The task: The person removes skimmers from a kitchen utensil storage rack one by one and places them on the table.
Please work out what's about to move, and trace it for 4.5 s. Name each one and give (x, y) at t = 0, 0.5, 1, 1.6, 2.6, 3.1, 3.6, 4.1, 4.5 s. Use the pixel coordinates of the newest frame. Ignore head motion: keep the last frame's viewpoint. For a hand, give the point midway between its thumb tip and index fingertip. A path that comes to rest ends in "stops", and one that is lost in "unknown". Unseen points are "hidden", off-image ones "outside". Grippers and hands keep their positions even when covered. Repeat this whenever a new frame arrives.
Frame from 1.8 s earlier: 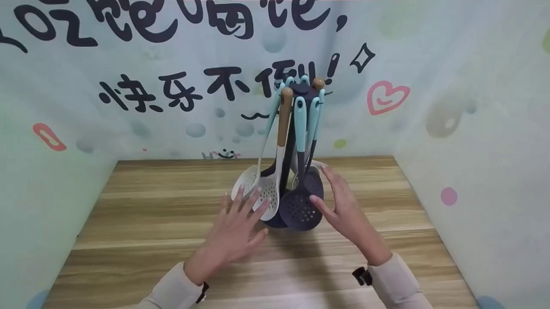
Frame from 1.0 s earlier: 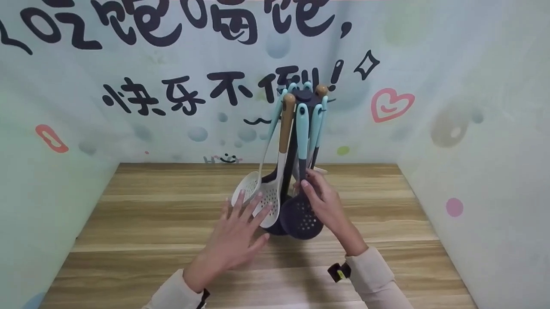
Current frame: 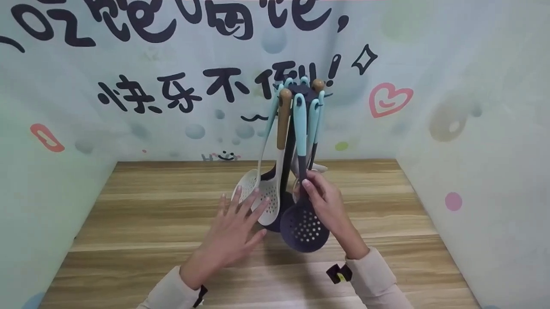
dark round skimmer with teal handle: (302, 179) (313, 178) (336, 185) (342, 203) (332, 209) (331, 214) (329, 216) (325, 216) (324, 243)
left hand: (267, 208) (267, 209) (268, 210) (272, 206) (295, 151) (294, 138) (293, 127) (297, 132) (297, 133)
right hand: (299, 173) (309, 173) (332, 178) (341, 190) (331, 196) (323, 206) (324, 211) (322, 210) (334, 179)

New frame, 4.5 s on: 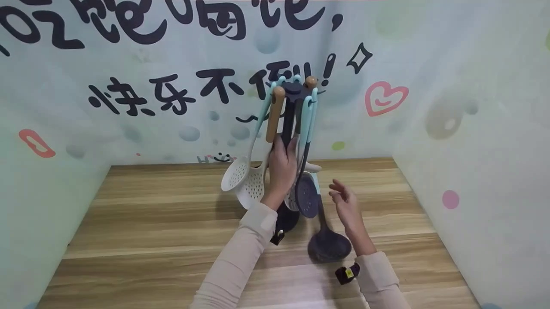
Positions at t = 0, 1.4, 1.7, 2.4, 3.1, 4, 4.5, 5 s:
white skimmer with teal handle: (299, 160) (314, 164) (302, 167) (303, 178) (310, 184) (349, 193) (356, 208) (350, 212)
right hand: (331, 180) (306, 173) (305, 171) (296, 183) (303, 187) (345, 188) (353, 201) (349, 211)

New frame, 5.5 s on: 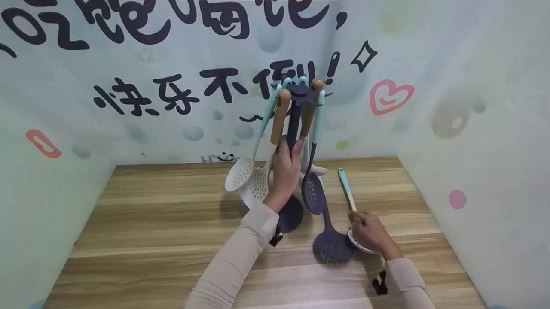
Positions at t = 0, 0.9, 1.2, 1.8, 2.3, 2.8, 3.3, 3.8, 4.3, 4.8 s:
dark oval skimmer with teal handle: (313, 154) (313, 154) (313, 154) (313, 154) (313, 159) (317, 159) (319, 159) (325, 161) (353, 164) (374, 184)
right hand: (352, 211) (347, 197) (335, 185) (307, 166) (306, 173) (311, 173) (313, 174) (319, 175) (347, 174) (372, 188)

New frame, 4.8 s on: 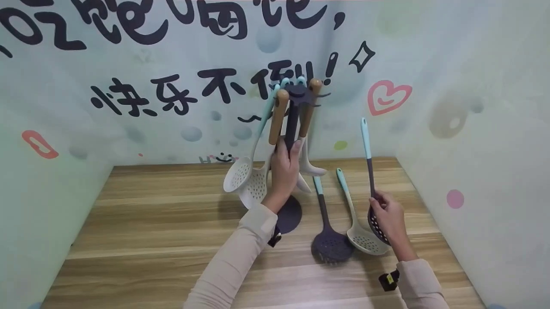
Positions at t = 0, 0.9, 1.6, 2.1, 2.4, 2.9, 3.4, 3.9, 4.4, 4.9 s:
dark oval skimmer with teal handle: (372, 184) (384, 210) (377, 213) stops
white spoon with wooden handle: (302, 139) (302, 139) (302, 139) (302, 139) (302, 139) (302, 139) (306, 145) (317, 147) (323, 147) (349, 154)
right hand: (370, 188) (382, 214) (373, 210) (351, 190) (326, 179) (300, 154) (300, 155) (314, 162) (322, 159) (344, 165)

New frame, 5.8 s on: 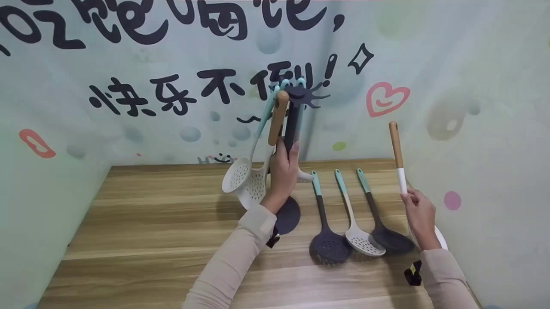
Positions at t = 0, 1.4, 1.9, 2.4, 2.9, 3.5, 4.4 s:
white spoon with wooden handle: (404, 189) (410, 206) (404, 212) stops
right hand: (402, 184) (402, 205) (392, 208) (391, 205) (390, 215) (389, 210) (301, 139)

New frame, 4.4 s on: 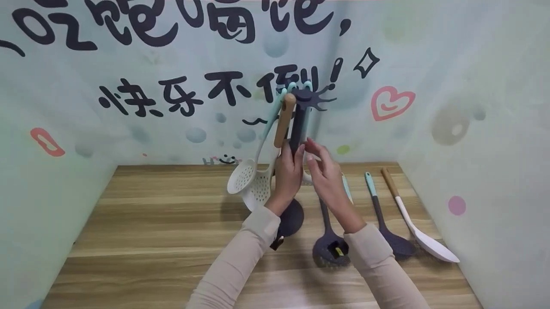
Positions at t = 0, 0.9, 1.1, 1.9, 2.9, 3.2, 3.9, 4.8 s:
white skimmer with wooden handle: (274, 160) (274, 160) (274, 160) (289, 160) (275, 179) (275, 180) (240, 194) (239, 212)
left hand: (299, 140) (291, 152) (296, 166) (280, 152) (272, 180) (270, 179) (239, 187) (243, 207)
right hand: (306, 142) (288, 137) stops

